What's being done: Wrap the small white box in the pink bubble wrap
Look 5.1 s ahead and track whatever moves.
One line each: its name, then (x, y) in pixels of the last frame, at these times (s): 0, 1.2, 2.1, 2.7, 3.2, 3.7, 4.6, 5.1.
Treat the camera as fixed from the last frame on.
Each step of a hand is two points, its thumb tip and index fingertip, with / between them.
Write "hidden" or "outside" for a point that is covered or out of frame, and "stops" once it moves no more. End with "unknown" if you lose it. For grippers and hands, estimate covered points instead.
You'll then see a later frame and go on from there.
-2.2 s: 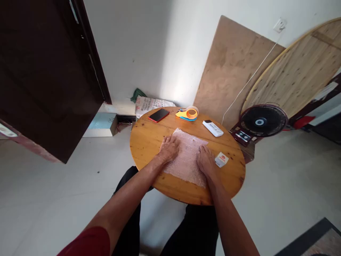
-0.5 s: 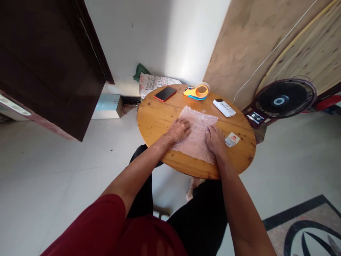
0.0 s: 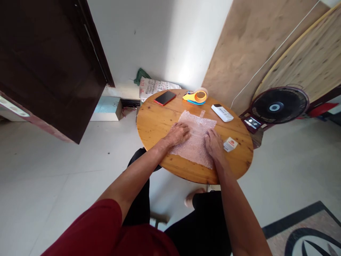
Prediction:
small white box with red logo: (230, 144) (230, 142) (199, 134) stops
left hand: (190, 135)/(189, 134) (194, 146)/(191, 133) (191, 136)/(192, 131) (186, 134)/(190, 132) (185, 134)/(190, 131) (185, 133)/(188, 129) (188, 155)/(185, 157) (190, 137)/(191, 139)
right hand: (207, 136)/(206, 131) (228, 144)/(232, 137) (198, 139)/(197, 128) (199, 141)/(198, 132) (200, 139)/(200, 128) (212, 127)/(208, 125) (214, 126)/(209, 125) (215, 127)/(207, 126)

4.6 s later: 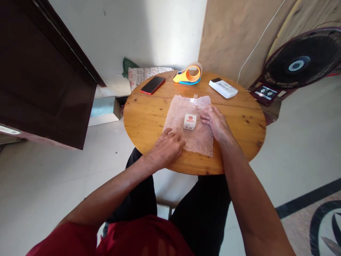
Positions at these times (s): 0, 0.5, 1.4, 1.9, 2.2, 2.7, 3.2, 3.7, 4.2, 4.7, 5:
pink bubble wrap sheet: (189, 124) (189, 117) (191, 114) (189, 115) (191, 116) (192, 117) (189, 114) (186, 115) (187, 115) (191, 114) (194, 115)
left hand: (181, 145)/(179, 148) (179, 125)/(181, 127) (191, 117)/(188, 115) (189, 117)/(187, 118) (189, 116)/(186, 118) (190, 117)/(186, 117) (190, 116)/(190, 114) (180, 116)/(179, 114) (175, 122)/(166, 118) (179, 117)/(175, 118) (189, 117)/(187, 119)
right hand: (209, 106)/(204, 106) (209, 106)/(200, 107) (200, 114)/(199, 116) (200, 113)/(201, 118) (199, 115)/(201, 119) (198, 119)/(202, 118) (190, 123)/(189, 121) (190, 124)/(187, 121) (191, 125)/(188, 121) (191, 125)/(188, 121) (190, 125)/(189, 118)

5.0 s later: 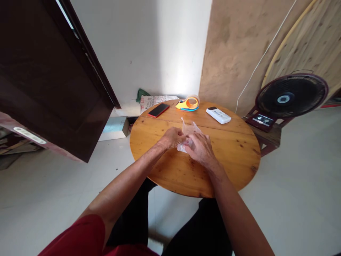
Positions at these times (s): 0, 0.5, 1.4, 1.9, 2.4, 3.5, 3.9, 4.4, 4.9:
left hand: (184, 139)/(183, 140) (186, 145)/(187, 150) (184, 152)/(188, 151) (185, 152)/(188, 152) (186, 152)/(191, 149) (185, 144)/(183, 144) (186, 144)/(185, 144) (185, 144)/(185, 145) (185, 145)/(191, 139)
right hand: (185, 145)/(185, 140) (189, 146)/(187, 134) (201, 140)/(204, 141) (198, 141)/(202, 141) (190, 135)/(193, 132) (186, 147)/(183, 134) (190, 141)/(189, 133) (193, 126)/(195, 132) (189, 127)/(190, 130)

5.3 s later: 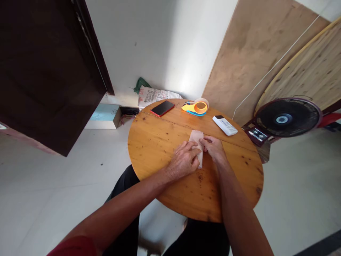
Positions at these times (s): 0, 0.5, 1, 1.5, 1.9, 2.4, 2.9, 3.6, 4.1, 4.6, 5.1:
pink bubble wrap sheet: (197, 147) (197, 146) (199, 145) (198, 151) (197, 160) (193, 162) (197, 164) (195, 159) stops
left hand: (194, 158)/(201, 154) (195, 158)/(201, 154) (194, 157)/(200, 151) (193, 155)/(189, 142) (194, 157)/(197, 152) (185, 165)/(196, 155) (192, 160)/(196, 157) (200, 162)/(201, 148) (200, 160)/(198, 152) (200, 157)/(197, 153) (201, 155)/(198, 152)
right hand: (200, 139)/(200, 139) (198, 140)/(198, 141) (203, 140)/(204, 140) (203, 151)/(203, 150) (202, 162)/(199, 160) (199, 170)/(197, 162) (201, 164)/(198, 160) (201, 156)/(197, 152) (199, 159)/(197, 154) (200, 158)/(196, 154) (202, 157)/(198, 153)

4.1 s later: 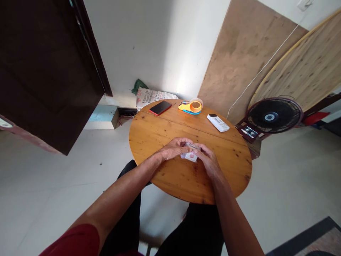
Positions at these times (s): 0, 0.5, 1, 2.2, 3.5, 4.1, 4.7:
left hand: (195, 151)/(194, 145) (195, 148)/(193, 145) (196, 147)/(194, 145) (195, 144)/(194, 146) (195, 145)/(192, 142) (195, 150)/(196, 140) (195, 148)/(193, 136)
right hand: (195, 150)/(193, 146) (195, 149)/(192, 147) (197, 149)/(194, 145) (193, 152)/(192, 145) (200, 150)/(201, 142) (196, 151)/(198, 142) (197, 150)/(198, 142)

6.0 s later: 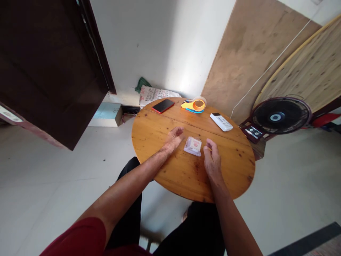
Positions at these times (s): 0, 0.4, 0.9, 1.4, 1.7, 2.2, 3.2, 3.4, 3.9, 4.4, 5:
left hand: (185, 137)/(185, 130) (185, 137)/(186, 133) (192, 142)/(191, 138) (195, 146)/(193, 140) (195, 146)/(194, 140) (194, 146)/(195, 139) (195, 145)/(195, 139) (195, 146)/(197, 140) (194, 147)/(196, 141) (194, 147)/(197, 141) (196, 146)/(196, 137)
right hand: (206, 147)/(207, 139) (207, 147)/(207, 139) (206, 147)/(206, 140) (204, 137)/(206, 132) (197, 134)/(198, 132) (199, 135)/(199, 135) (199, 141)/(195, 142) (199, 142)/(195, 142) (200, 138)/(199, 134) (199, 139)/(197, 131) (200, 139)/(197, 131)

